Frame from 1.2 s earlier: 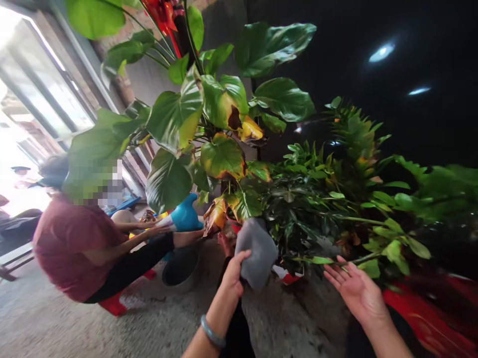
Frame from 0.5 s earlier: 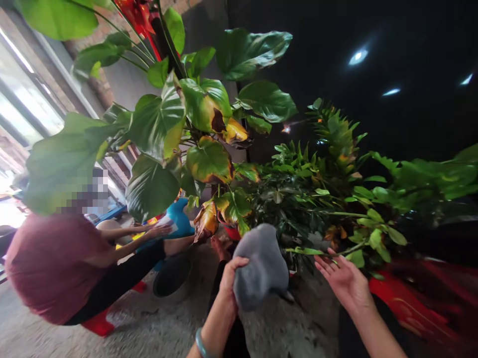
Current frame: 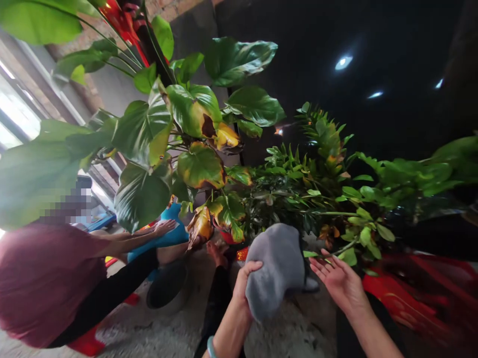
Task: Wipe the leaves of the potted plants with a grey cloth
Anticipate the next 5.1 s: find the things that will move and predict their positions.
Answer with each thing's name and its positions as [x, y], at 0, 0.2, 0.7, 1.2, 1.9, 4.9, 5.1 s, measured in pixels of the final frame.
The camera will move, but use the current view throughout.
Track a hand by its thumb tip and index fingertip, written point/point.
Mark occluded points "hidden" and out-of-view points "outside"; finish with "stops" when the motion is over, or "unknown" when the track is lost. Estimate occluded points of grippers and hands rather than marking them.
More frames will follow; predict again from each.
grey cloth: [275, 268] [255, 211] [291, 237] [318, 257] [314, 209] [293, 236] [273, 196]
left hand: [261, 260]/[266, 259] [241, 218]/[243, 214] [278, 240]/[274, 233] [303, 245]/[302, 245] [299, 206]/[300, 208] [281, 230]/[281, 228] [272, 205]/[272, 207]
right hand: [331, 255]/[324, 251] [331, 255]/[325, 252] [329, 256]/[325, 252] [330, 256]/[327, 255] [328, 251]/[323, 252] [310, 303]/[303, 299] [320, 261]/[323, 259]

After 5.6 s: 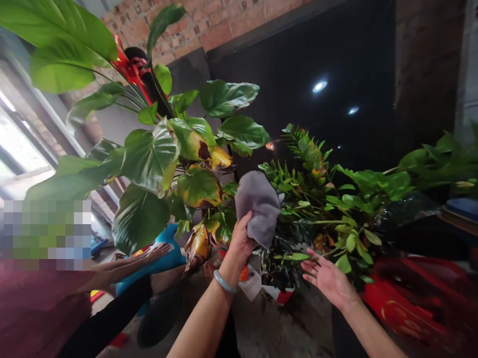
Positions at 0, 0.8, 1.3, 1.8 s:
grey cloth: [258, 207] [281, 285] [259, 268] [240, 271]
left hand: [257, 215]/[258, 217] [269, 274]/[269, 271] [248, 259]/[248, 261] [235, 264]/[237, 264]
right hand: [318, 255]/[310, 250] [322, 260]/[315, 257] stops

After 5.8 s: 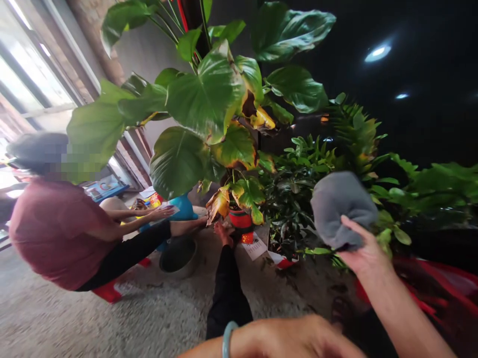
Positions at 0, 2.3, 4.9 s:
grey cloth: [342, 209] [261, 223] [271, 217]
right hand: [339, 220]/[344, 211] [263, 220]/[267, 220] [274, 220]/[277, 217]

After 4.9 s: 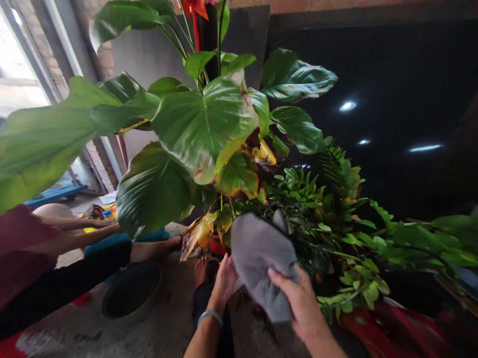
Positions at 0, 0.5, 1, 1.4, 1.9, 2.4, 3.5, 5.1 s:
grey cloth: [264, 264] [280, 291] [296, 299] [304, 304] [313, 299] [312, 288] [296, 300] [314, 302]
left hand: [229, 256]/[239, 253] [233, 256]/[245, 250] [247, 253]/[253, 247] [250, 257]/[253, 250] [252, 257]/[254, 249] [260, 264]/[263, 257] unknown
right hand: [268, 271]/[270, 262] [287, 288]/[283, 280] [308, 316]/[315, 302] [317, 301]/[318, 297] [323, 292]/[324, 302] [320, 279]/[325, 294] [307, 289]/[311, 297] [319, 292]/[326, 298]

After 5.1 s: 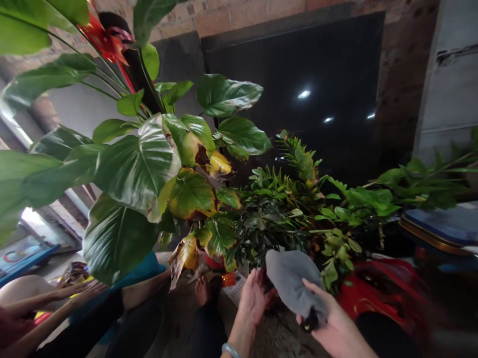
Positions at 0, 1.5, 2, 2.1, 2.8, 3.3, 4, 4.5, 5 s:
grey cloth: [296, 283] [248, 267] [234, 249] [245, 292] [256, 286] [263, 306] [279, 259] [291, 279] [309, 286]
left hand: [256, 267]/[264, 266] [226, 269]/[227, 262] [224, 261]/[235, 254] [222, 262]/[235, 255] [221, 260]/[232, 252] [226, 261]/[235, 252] [235, 259]/[243, 254] [254, 257]/[261, 255] [253, 262]/[256, 257]
right hand: [298, 273]/[305, 276] [252, 265]/[256, 264] [237, 254]/[242, 254] [246, 279]/[248, 280] [257, 277]/[258, 273] [265, 292]/[266, 284] [285, 258]/[284, 252] [300, 269]/[299, 263] [315, 274]/[319, 277]

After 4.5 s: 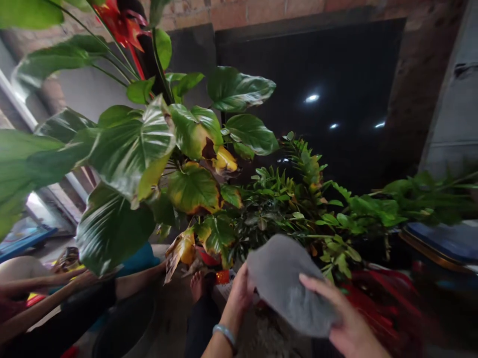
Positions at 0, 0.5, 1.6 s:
grey cloth: [290, 283] [307, 292] [292, 287]
left hand: [252, 258]/[259, 256] [250, 262]/[253, 257] [261, 266]/[255, 267]
right hand: [300, 274]/[299, 268] [314, 280]/[318, 284] [299, 271]/[305, 280]

